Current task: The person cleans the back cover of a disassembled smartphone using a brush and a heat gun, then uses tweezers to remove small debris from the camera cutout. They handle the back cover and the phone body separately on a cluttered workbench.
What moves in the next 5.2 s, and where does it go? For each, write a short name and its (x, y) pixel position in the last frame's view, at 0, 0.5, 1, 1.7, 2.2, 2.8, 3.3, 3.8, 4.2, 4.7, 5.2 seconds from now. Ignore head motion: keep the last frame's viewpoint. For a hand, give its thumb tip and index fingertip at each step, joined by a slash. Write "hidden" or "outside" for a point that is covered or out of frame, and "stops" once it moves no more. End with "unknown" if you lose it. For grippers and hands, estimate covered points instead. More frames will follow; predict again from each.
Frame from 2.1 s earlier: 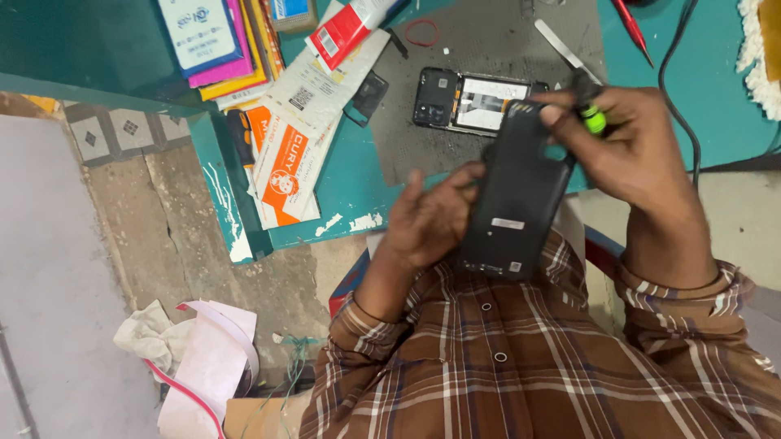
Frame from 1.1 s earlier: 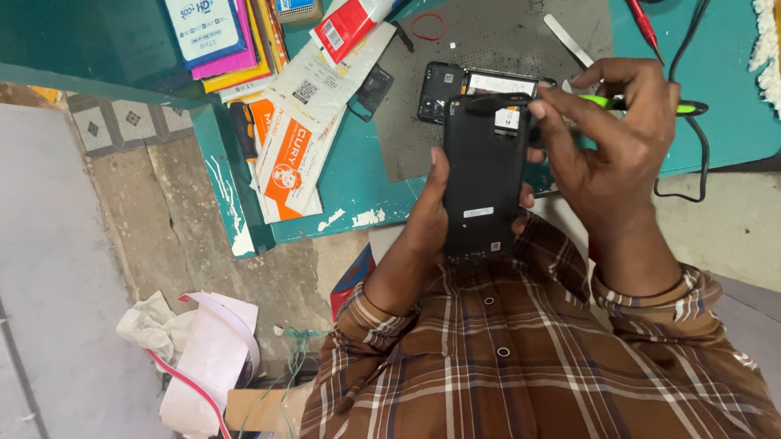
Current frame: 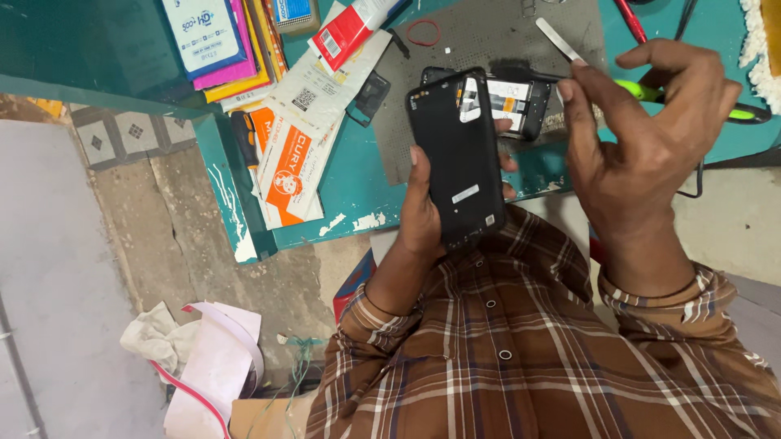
black phone back cover: (458, 159) (420, 128) (388, 107) (420, 122) (366, 115) (369, 118) (372, 122) (370, 122) (373, 122) (379, 126) (400, 130)
green and black toothbrush: (632, 89) (555, 125) (537, 182) (449, 166) (498, 193) (520, 159) (532, 147) (528, 149) (521, 183) (659, 57) (622, 60)
left hand: (405, 146)/(479, 120) (373, 141)/(416, 76) (341, 129)/(382, 68) (366, 152)/(412, 85) (310, 145)/(336, 78) (311, 148)/(339, 76) (314, 156)/(340, 82) (314, 155)/(339, 82) (314, 154)/(340, 83) (312, 137)/(357, 78) (328, 132)/(392, 75)
right hand: (581, 117)/(585, 84) (513, 130)/(521, 119) (498, 186)/(498, 177) (463, 176)/(437, 147) (496, 213)/(471, 187) (504, 183)/(484, 162) (511, 180)/(491, 160) (506, 175)/(490, 155) (490, 194)/(473, 177) (665, 75)/(666, 41) (658, 67)/(654, 50)

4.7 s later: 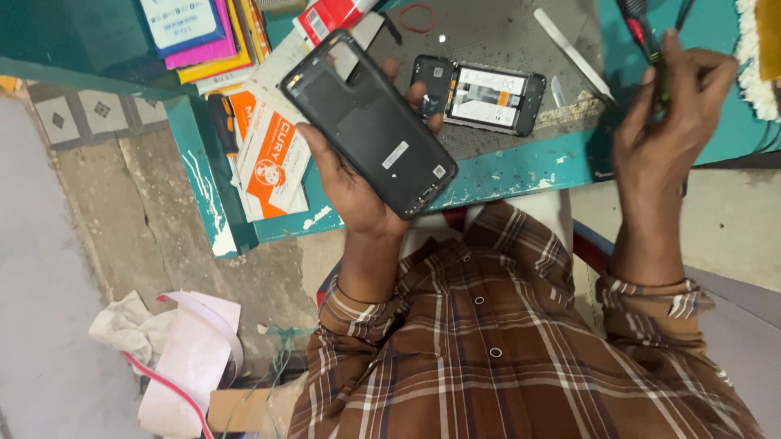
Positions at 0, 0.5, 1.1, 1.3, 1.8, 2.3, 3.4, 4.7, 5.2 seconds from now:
black phone back cover: (369, 124) (390, 129) (404, 132) (401, 138) (399, 138) (418, 161) (480, 186) (533, 202) (533, 203)
green and black toothbrush: (657, 67) (613, 62) (586, 77) stops
metal tweezers: (575, 55) (575, 55) (575, 55) (575, 55) (575, 55) (575, 55) (608, 77) (679, 171) (657, 158)
left hand: (297, 134)/(346, 72) (315, 130)/(384, 71) (325, 133)/(389, 66) (325, 136)/(406, 75) (332, 145)/(393, 81) (402, 156)/(422, 96) (468, 188)/(478, 129) (545, 230)/(520, 137) (550, 229)/(525, 135)
right hand: (656, 82)/(659, 48) (649, 72)/(646, 55) (648, 80)/(650, 64) (643, 82)/(646, 66) (634, 90)/(639, 71) (648, 81)/(641, 72) (625, 66)/(618, 52) (639, 179)/(639, 171) (646, 166)/(645, 151)

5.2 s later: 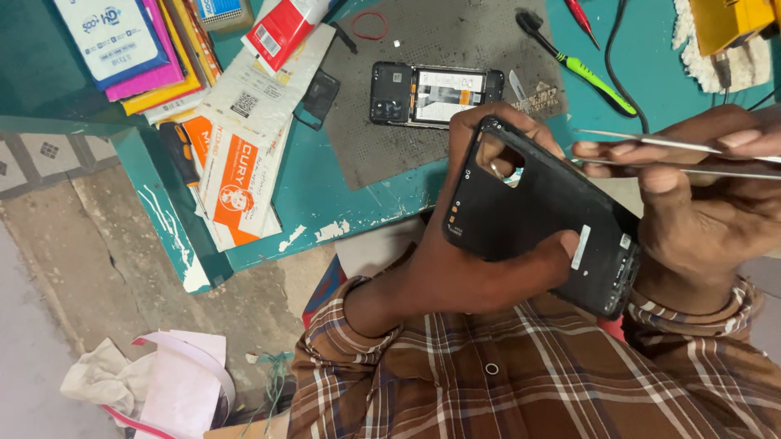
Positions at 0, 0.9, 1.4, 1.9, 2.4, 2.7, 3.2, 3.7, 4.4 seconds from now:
metal tweezers: (696, 156) (675, 187) (671, 191) (671, 194) (663, 204) (670, 201) (662, 196) (656, 193) (646, 197)
left hand: (564, 245)/(523, 140) (569, 249)/(528, 150) (569, 253)/(526, 147) (567, 255)/(525, 164) (568, 257)/(523, 147) (574, 262)/(529, 158) (579, 259)/(528, 147) (575, 253)/(526, 146) (570, 246)/(526, 144)
right hand: (661, 160)/(654, 143) (622, 177)/(610, 160) (654, 193)/(624, 179) (672, 192)/(611, 181) (654, 209)/(589, 195) (668, 206)/(602, 190) (656, 194)/(596, 178) (644, 192)/(593, 180) (613, 197)/(573, 165)

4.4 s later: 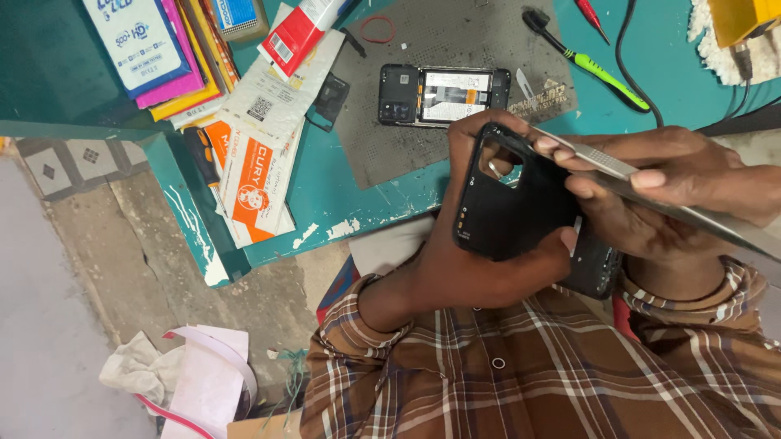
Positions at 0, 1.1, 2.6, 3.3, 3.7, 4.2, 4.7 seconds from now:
metal tweezers: (653, 190) (657, 181) (656, 177) (666, 173) (656, 175) (672, 177) (665, 186)
left hand: (567, 238)/(520, 138) (565, 239)/(515, 139) (563, 230)/(513, 137) (559, 227)/(508, 133) stops
right hand: (620, 191)/(580, 159) (589, 182)/(659, 163) (586, 171)/(706, 167) (598, 163)/(592, 158) (593, 173)/(680, 157) (624, 218)/(597, 174) (646, 236)/(601, 172)

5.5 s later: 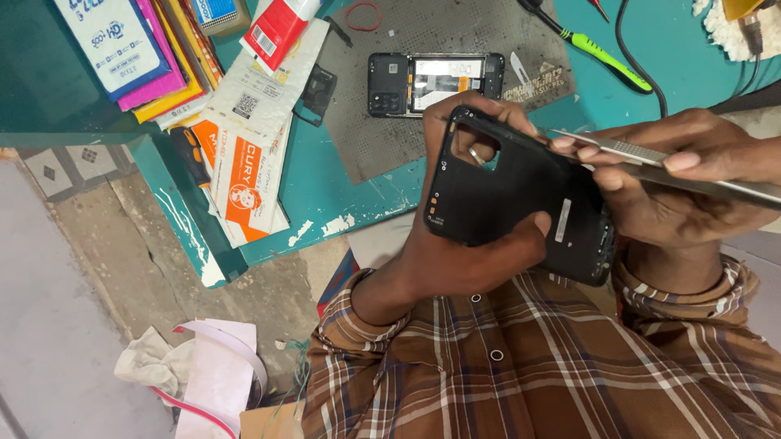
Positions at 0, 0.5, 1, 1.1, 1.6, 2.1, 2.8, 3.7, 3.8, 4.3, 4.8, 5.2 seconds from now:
black phone back cover: (519, 195) (518, 196) (519, 197) (519, 197) (520, 195) (418, 204) (429, 196) (467, 156) (462, 158) (450, 156) (437, 143) (434, 137)
green and black toothbrush: (585, 43) (585, 43) (585, 43) (585, 43) (585, 43) (585, 43) (588, 29) (515, 117) (514, 120) (508, 133) (527, 125) (644, 83)
metal tweezers: (677, 172) (669, 174) (664, 177) (661, 180) (663, 176) (590, 52) (531, 41) stops
left hand: (538, 221)/(493, 116) (543, 220)/(491, 120) (546, 223)/(494, 126) (544, 224)/(492, 128) (541, 223)/(491, 125) (409, 208)/(381, 140) (413, 201)/(387, 133) (458, 160)/(446, 79) (454, 160)/(439, 79) (444, 159)/(423, 79) (430, 148)/(403, 74) (415, 143)/(390, 63)
right hand: (611, 190)/(587, 141) (660, 189)/(598, 163) (647, 205)/(595, 168) (644, 220)/(593, 167) (648, 207)/(611, 175) (584, 94)/(611, 100) (591, 44)/(592, 27) (500, 125)/(516, 121) (501, 128)/(515, 125) (491, 137)/(506, 133) (515, 131)/(530, 136) (636, 90)/(641, 81)

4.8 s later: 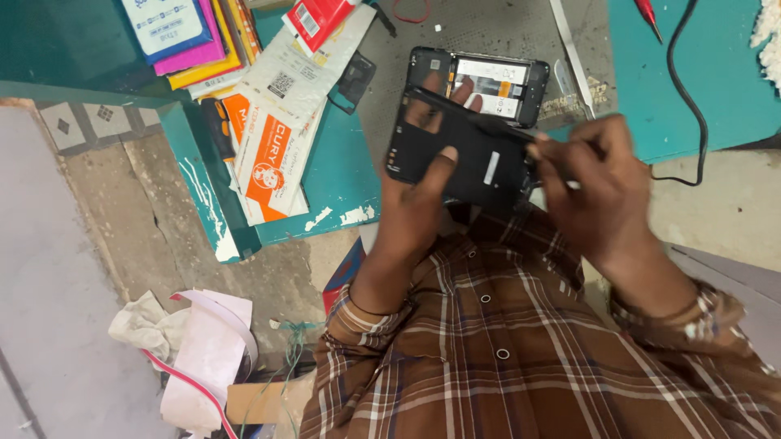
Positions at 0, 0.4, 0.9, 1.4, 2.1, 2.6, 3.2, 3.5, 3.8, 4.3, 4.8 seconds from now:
black phone back cover: (461, 151) (460, 145) (473, 170) (458, 157) (472, 162) (473, 160) (430, 142) (437, 130) (466, 152) (465, 147) (430, 135)
green and black toothbrush: (555, 149) (673, 124) (541, 146) (553, 163) (582, 159) (552, 158) (574, 189) (560, 196) (513, 181) (488, 215) (584, 196)
left hand: (454, 156)/(436, 81) (441, 150)/(425, 68) (468, 175)/(446, 83) (448, 164)/(424, 80) (462, 168)/(434, 74) (462, 164)/(431, 74) (421, 149)/(362, 82) (424, 136)/(367, 65) (450, 190)/(416, 77) (400, 214)/(421, 74) (332, 182)/(364, 77)
right hand: (537, 148)/(551, 154) (660, 122)/(667, 114) (519, 148)/(535, 145) (528, 159)/(540, 152) (554, 130)/(575, 133) (531, 149)/(552, 142) (551, 182)/(568, 181) (551, 178)/(547, 181) (500, 154)/(507, 141) (477, 208)/(466, 190) (570, 197)/(561, 176)

